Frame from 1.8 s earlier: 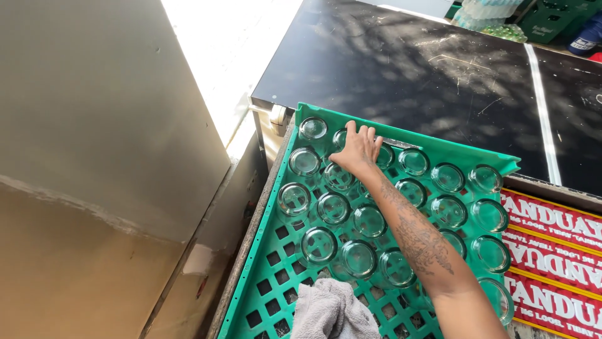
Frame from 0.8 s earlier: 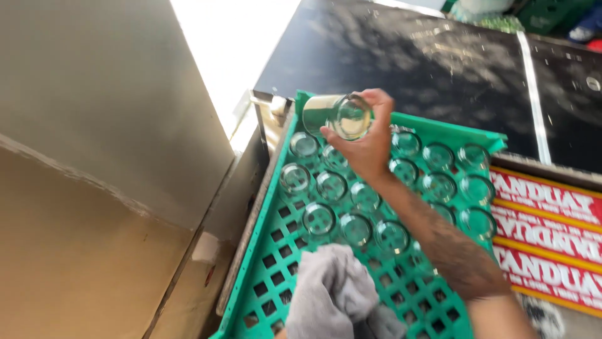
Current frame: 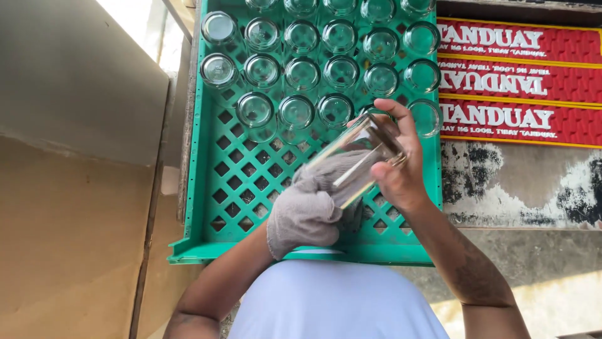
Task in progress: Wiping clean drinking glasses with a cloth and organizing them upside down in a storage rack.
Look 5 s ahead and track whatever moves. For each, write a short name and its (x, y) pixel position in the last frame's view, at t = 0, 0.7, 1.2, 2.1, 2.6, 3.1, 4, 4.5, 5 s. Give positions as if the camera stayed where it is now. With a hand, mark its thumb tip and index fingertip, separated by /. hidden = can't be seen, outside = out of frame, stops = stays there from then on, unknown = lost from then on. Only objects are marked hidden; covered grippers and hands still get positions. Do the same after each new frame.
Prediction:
clear drinking glass: (356, 160) (355, 168) (360, 160) (337, 180) (332, 197) (326, 183) (321, 176) (336, 187) (330, 79)
grey cloth: (309, 209) (303, 210) (298, 200) (289, 178) (289, 188) (285, 176) (285, 179) (290, 191) (270, 175)
left hand: (329, 202)/(352, 176) (340, 202)/(349, 169) (344, 215)/(362, 182) (325, 197)/(313, 161) (314, 188)/(310, 157) (308, 169)/(300, 137) (324, 188)/(312, 156) (293, 168)/(313, 168) (251, 128)/(293, 128)
right hand: (374, 167)/(378, 102) (358, 194)/(362, 128) (363, 174)/(362, 133) (313, 217)/(327, 147) (330, 212)/(317, 162) (317, 216)/(329, 143) (310, 212)/(333, 132) (352, 190)/(333, 142) (328, 100)/(347, 42)

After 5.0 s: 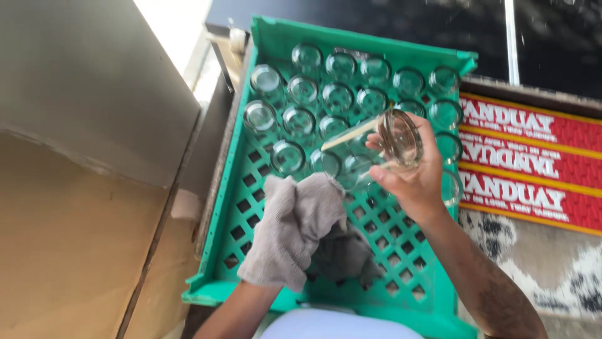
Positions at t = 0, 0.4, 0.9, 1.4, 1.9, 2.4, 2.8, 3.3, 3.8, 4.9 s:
clear drinking glass: (374, 149) (290, 34) (267, 55) stops
grey cloth: (301, 229) (285, 217) (278, 203) (265, 202) (366, 141) (363, 158) (359, 157) (356, 162) (351, 160) (473, 161)
left hand: (290, 180)/(329, 185) (262, 178)/(298, 185) (259, 173)/(277, 181) (279, 212)/(295, 217) (328, 135)/(343, 120) (331, 103)/(326, 66) (329, 105)/(324, 68) (329, 103)/(323, 72) (307, 82)/(295, 46) (439, 239)/(442, 222)
right hand: (370, 167)/(394, 118) (282, 43)/(309, 9) (257, 69)/(276, 39) (268, 153)/(258, 150) (466, 98)/(436, 101) (339, 97)/(343, 73) (346, 104)/(343, 101) (339, 95)/(336, 74) (326, 66)/(324, 42) (546, 101)/(572, 46)

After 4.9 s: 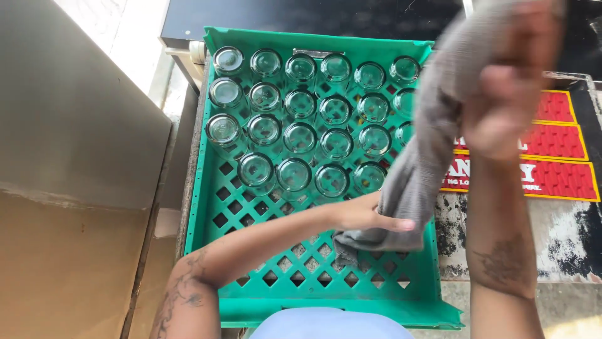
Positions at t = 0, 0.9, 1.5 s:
grey cloth: (428, 141) (359, 192) (294, 147)
left hand: (410, 222)/(414, 204) (374, 199)/(384, 200) (236, 206)/(247, 215)
right hand: (479, 75)/(494, 17) (288, 161)/(279, 126) (405, 115)/(390, 62)

